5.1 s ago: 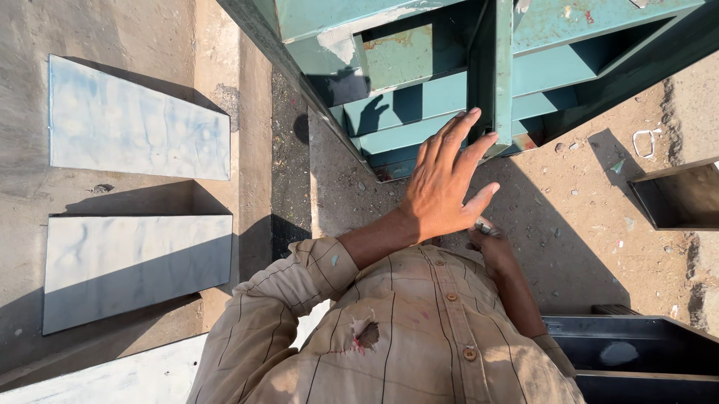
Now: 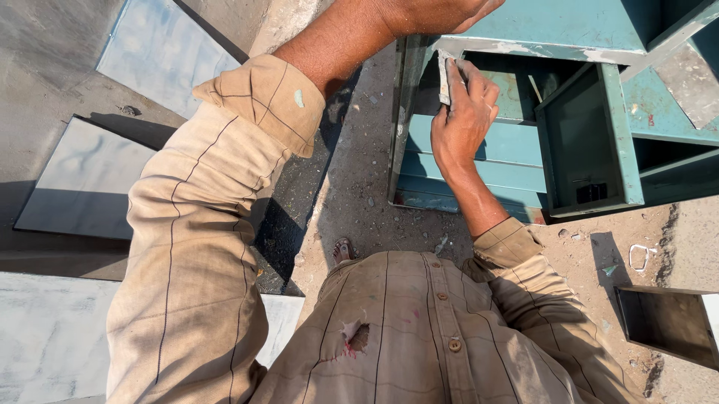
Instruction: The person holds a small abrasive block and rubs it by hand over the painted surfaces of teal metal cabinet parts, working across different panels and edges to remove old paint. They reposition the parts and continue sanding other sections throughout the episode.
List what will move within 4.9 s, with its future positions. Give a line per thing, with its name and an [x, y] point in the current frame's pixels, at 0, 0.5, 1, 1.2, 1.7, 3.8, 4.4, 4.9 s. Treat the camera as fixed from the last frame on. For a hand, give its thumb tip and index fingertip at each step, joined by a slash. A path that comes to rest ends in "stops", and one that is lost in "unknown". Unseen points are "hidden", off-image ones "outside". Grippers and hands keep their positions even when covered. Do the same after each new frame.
flat metal putty scraper: [445, 79] [434, 89] [487, 118] [489, 135] [363, 152] hidden [318, 168] [293, 191]
right hand: [455, 111]/[456, 62] [448, 85]/[437, 77] [509, 117]/[495, 104] [512, 142]/[492, 121] [416, 150]/[403, 124] [417, 179]/[391, 99] [419, 157]/[453, 110] [428, 155]/[437, 101]

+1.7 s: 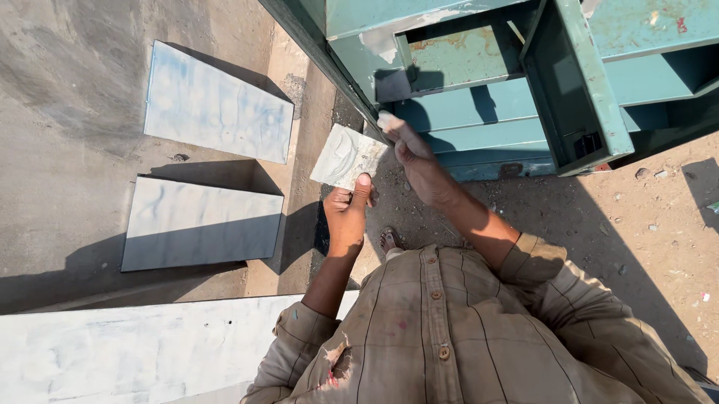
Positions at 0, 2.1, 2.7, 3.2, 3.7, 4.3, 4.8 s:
flat metal putty scraper: [347, 158] hidden [284, 195] [279, 216] [253, 215] [265, 176] [271, 165]
left hand: [367, 180]/[373, 190] [65, 28]/[102, 31] [296, 202]/[303, 212] [287, 226]/[293, 232] [266, 224]/[269, 230] [273, 188]/[275, 194] [285, 171]/[282, 180]
right hand: [392, 146]/[380, 119] [347, 197]/[309, 122] [403, 149]/[426, 91] [427, 138]/[415, 83] [433, 100]/[423, 87] [500, 44]/[428, 62] [509, 45]/[435, 47]

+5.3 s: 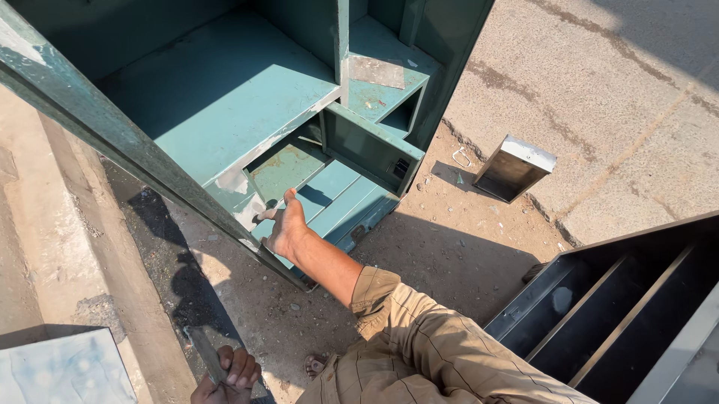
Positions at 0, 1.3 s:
flat metal putty scraper: [207, 353] [394, 156]
right hand: [295, 181]/[249, 201] [415, 164]/[390, 163]

